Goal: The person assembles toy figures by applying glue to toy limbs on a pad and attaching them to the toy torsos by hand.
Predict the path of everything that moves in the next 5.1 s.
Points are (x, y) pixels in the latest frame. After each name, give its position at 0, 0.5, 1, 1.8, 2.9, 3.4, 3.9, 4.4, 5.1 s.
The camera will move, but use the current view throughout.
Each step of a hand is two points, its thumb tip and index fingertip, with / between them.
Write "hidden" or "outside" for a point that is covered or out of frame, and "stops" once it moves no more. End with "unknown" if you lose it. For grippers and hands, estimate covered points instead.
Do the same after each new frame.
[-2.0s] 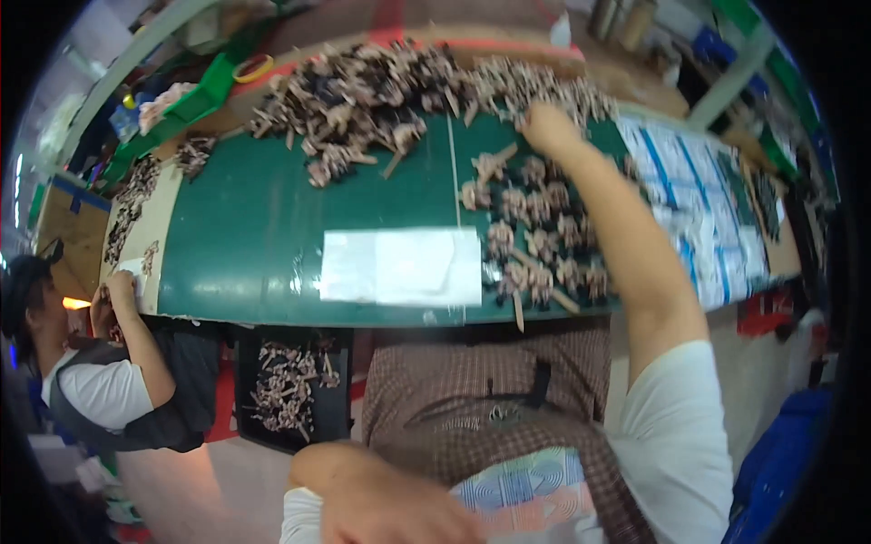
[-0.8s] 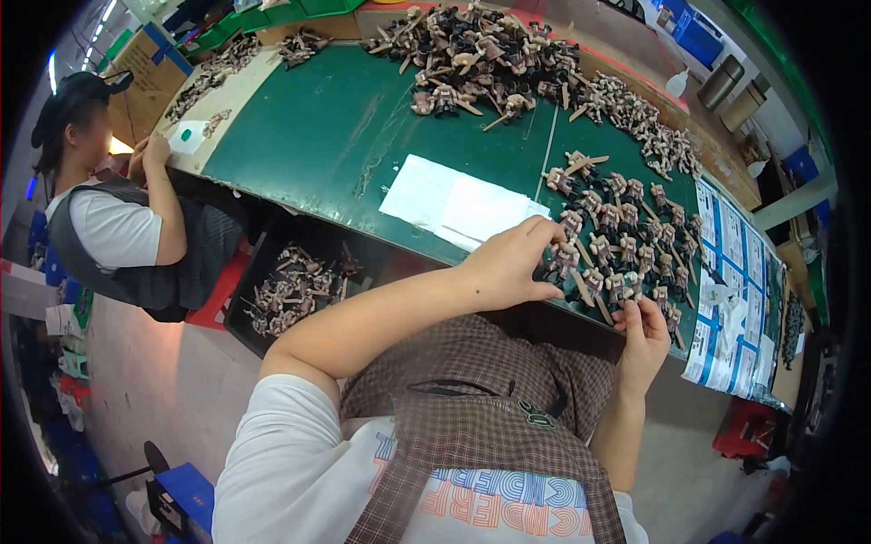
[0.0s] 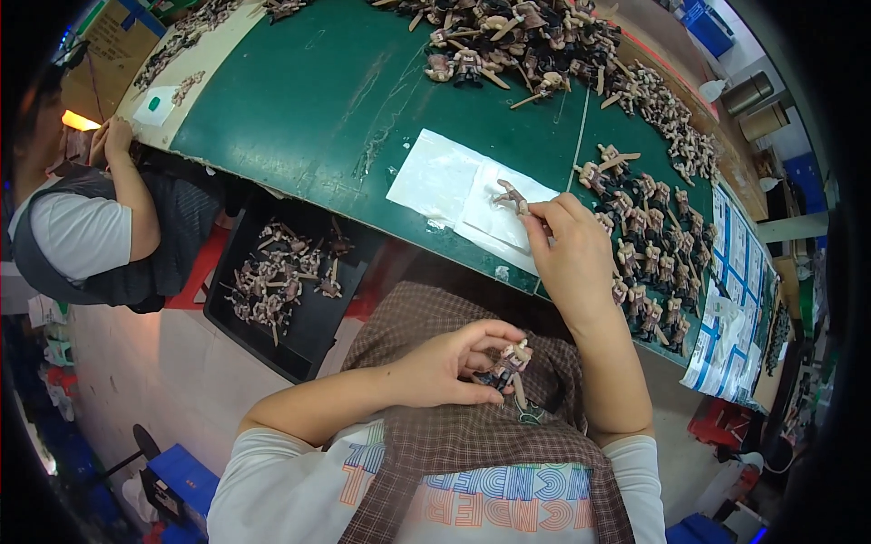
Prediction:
toy torso with sword: (509, 364) (515, 321) (548, 322) (576, 345) (543, 331) (367, 285) hidden hidden hidden
toy torso with sword: (591, 177) (591, 177) (591, 177) (591, 177) (591, 177) (591, 177) (591, 177) (584, 170) (576, 161)
toy limb piece: (512, 197) (538, 190) (558, 349) (558, 364) (529, 317) (359, 279) hidden hidden hidden
toy limb piece: hidden hidden hidden hidden hidden hidden hidden (647, 144) (633, 131)
left hand: (494, 400)/(521, 335) (505, 361)/(520, 289) (535, 367)/(557, 286) (554, 368)/(572, 310) (522, 317)/(540, 296) (349, 289)/(351, 262) (368, 325)/(374, 299) (591, 186)/(578, 149) (571, 184)/(556, 139)
right hand: (533, 221)/(539, 216) (552, 221)/(560, 216) (572, 353)/(582, 345) (576, 372)/(585, 358) (540, 345)/(559, 316) (600, 193)/(602, 168) (666, 133)/(667, 122) (665, 149)/(659, 131) (640, 128)/(636, 120)

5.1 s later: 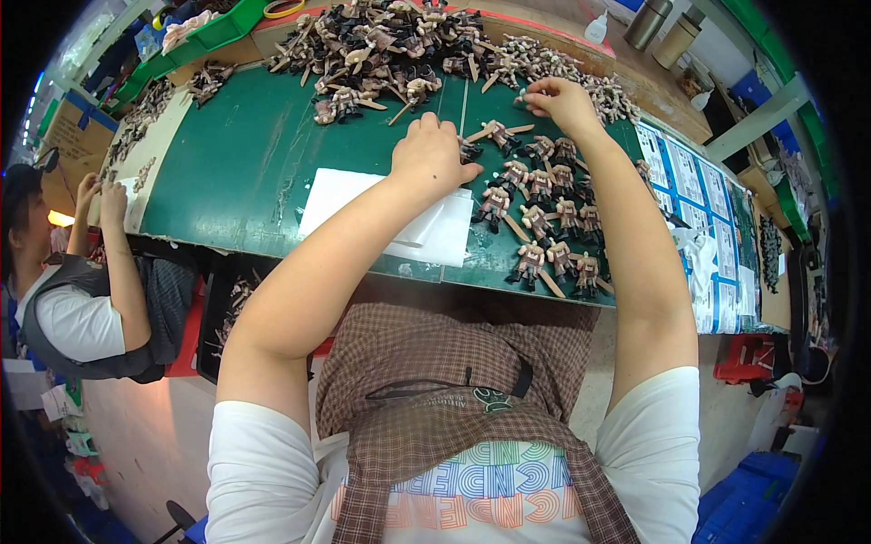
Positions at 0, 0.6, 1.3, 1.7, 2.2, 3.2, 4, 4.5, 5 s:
toy torso with sword: (467, 150) (406, 309) (370, 301) (370, 284) (416, 299) (410, 303) (395, 343) hidden hidden
toy limb piece: (527, 101) (480, 110) (396, 201) (422, 214) (438, 323) (423, 314) (390, 343) hidden hidden
left hand: (469, 172)/(443, 137) (408, 344)/(419, 276) (388, 336)/(389, 267) (397, 317)/(390, 253) (435, 349)/(428, 265) (403, 304)/(419, 263) (368, 338)/(389, 310) (277, 327)/(276, 304) (499, 141)/(494, 111)
right hand: (531, 95)/(526, 89) (502, 115)/(499, 120) (419, 206)/(422, 199) (451, 225)/(451, 215) (469, 327)/(462, 314) (453, 327)/(448, 302) (426, 349)/(413, 309) (570, 120)/(559, 102) (547, 115)/(544, 94)

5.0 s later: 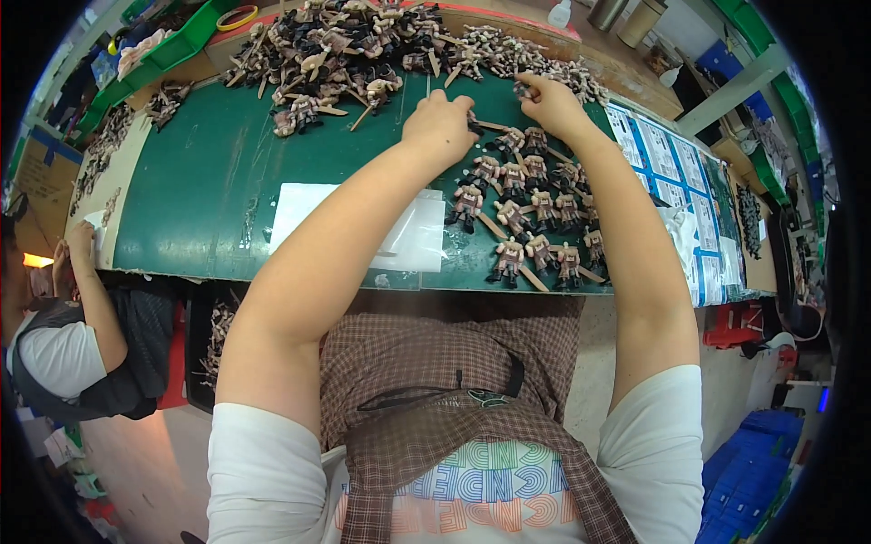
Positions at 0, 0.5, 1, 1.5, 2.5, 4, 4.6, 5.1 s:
toy torso with sword: (472, 122) (430, 127) (412, 289) (385, 317) (389, 299) (395, 301) (376, 336) hidden
toy limb piece: (524, 91) (518, 105) (497, 95) (377, 179) (411, 317) (395, 297) (373, 332) hidden
left hand: (472, 136)/(465, 106) (439, 148)/(423, 114) (412, 330)/(418, 249) (394, 354)/(393, 284) (407, 340)/(389, 260) (376, 298)/(391, 270) (355, 327)/(369, 308) (233, 338)/(230, 325)
right hand: (519, 105)/(515, 85) (520, 98)/(512, 84) (535, 108)/(513, 86) (407, 189)/(409, 180) (447, 319)/(429, 304) (428, 320)/(404, 286) (420, 337)/(401, 298) (545, 102)/(528, 89)

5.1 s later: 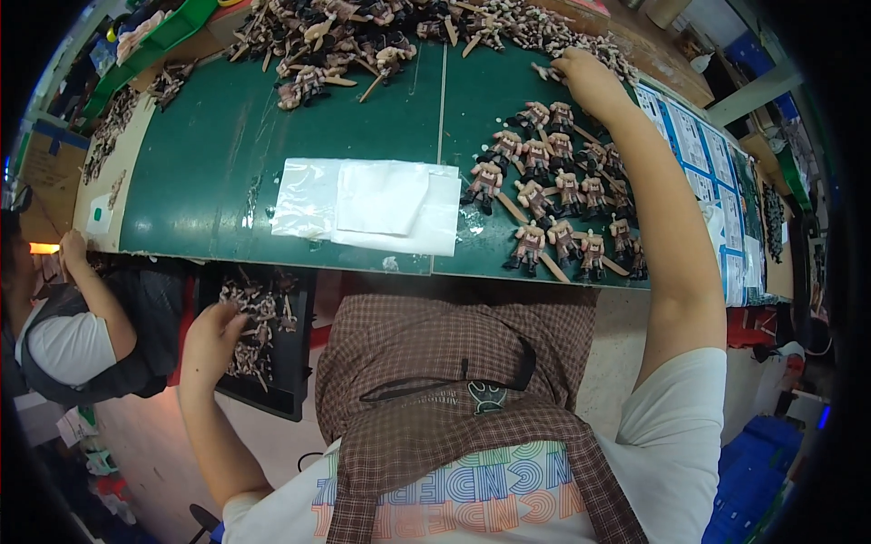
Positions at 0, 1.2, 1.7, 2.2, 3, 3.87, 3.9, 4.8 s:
toy torso with sword: (486, 184) (444, 328) (377, 295) (406, 297) (400, 300) (402, 320) (390, 314) hidden
toy limb piece: (547, 72) (350, 190) (335, 209) (392, 331) (386, 330) (390, 312) (386, 307) hidden
left hand: (237, 319)/(234, 305) (456, 364)/(464, 290) (398, 329)/(392, 256) (436, 344)/(424, 254) (402, 313)/(415, 258) (387, 299)/(412, 270) (372, 306)/(397, 276) (476, 181)/(477, 141)
right hand: (570, 78)/(553, 63) (415, 182)/(418, 176) (425, 214)/(427, 198) (467, 321)/(454, 308) (469, 314)/(455, 299) (449, 325)/(422, 276) (447, 329)/(414, 271) (570, 79)/(562, 68)

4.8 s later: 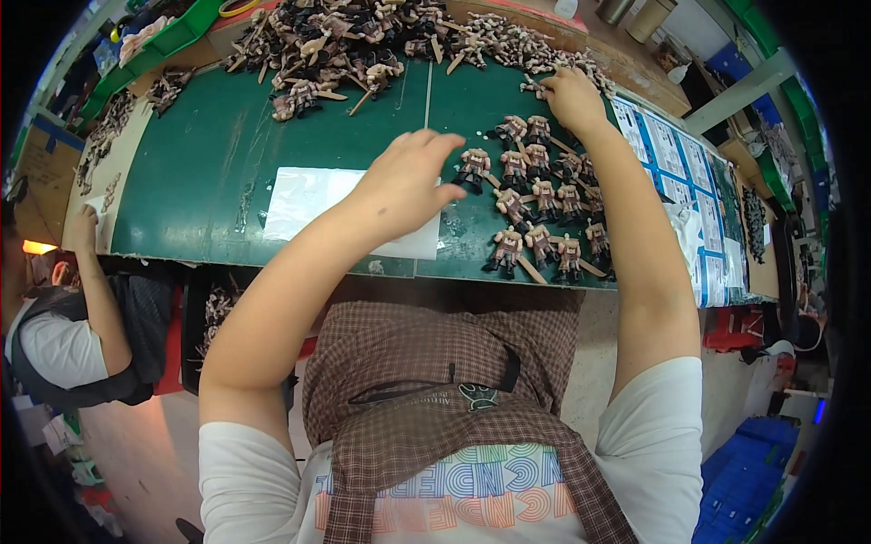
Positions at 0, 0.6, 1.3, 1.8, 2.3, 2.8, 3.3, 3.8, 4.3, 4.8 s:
toy torso with sword: (474, 167) (429, 158) (378, 311) (394, 290) (405, 292) (399, 296) (397, 295) (370, 333) hidden hidden
toy limb piece: (535, 87) (450, 93) (374, 174) (412, 309) (425, 313) (413, 314) (394, 289) (367, 331) hidden hidden
toy limb piece: hidden hidden hidden hidden hidden hidden hidden hidden (554, 89) (531, 105)
left hand: (455, 190)/(456, 153) (443, 200)/(436, 141) (387, 347)/(384, 280) (414, 338)/(400, 257) (429, 347)/(413, 258) (385, 308)/(407, 261) (379, 289)/(399, 257) (345, 330)/(368, 298) (239, 310)/(241, 296) (501, 281)/(512, 229)
right hand: (548, 93)/(540, 83) (470, 107)/(472, 105) (407, 189)/(406, 179) (448, 309)/(434, 295) (462, 315)/(449, 301) (461, 321)/(442, 303) (427, 317)/(401, 272) (416, 342)/(384, 293) (568, 100)/(563, 89) (544, 94)/(535, 120)

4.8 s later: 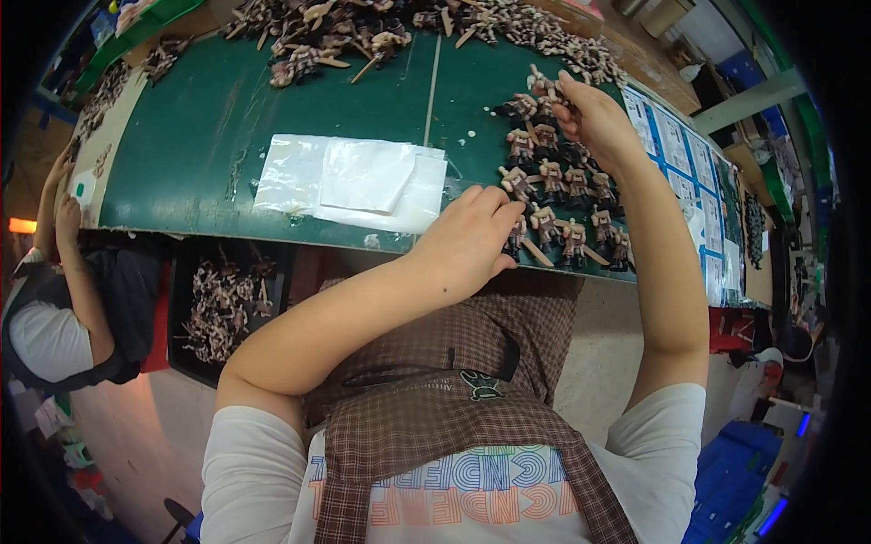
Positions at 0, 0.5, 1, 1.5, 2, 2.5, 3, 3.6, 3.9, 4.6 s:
toy torso with sword: (516, 231) (424, 290) (373, 292) (352, 267) (377, 273) (375, 290) (375, 267) (384, 300) hidden hidden
toy limb piece: (544, 84) (403, 133) (369, 156) (371, 170) (407, 294) (410, 311) (387, 276) (378, 294) hidden hidden
left hand: (504, 261)/(518, 208) (436, 325)/(433, 257) (384, 333)/(383, 259) (378, 308)/(361, 227) (409, 321)/(393, 233) (377, 320)/(395, 251) (370, 271)/(382, 230) (355, 290)/(373, 260) (201, 313)/(197, 291) (528, 224)/(536, 187)
right hand: (559, 74)/(548, 100) (426, 128)/(419, 154) (397, 162)/(396, 153) (408, 191)/(404, 174) (443, 297)/(431, 281) (454, 310)/(438, 293) (415, 305)/(396, 260) (411, 303)/(397, 267) (587, 74)/(582, 63) (525, 77)/(522, 65)

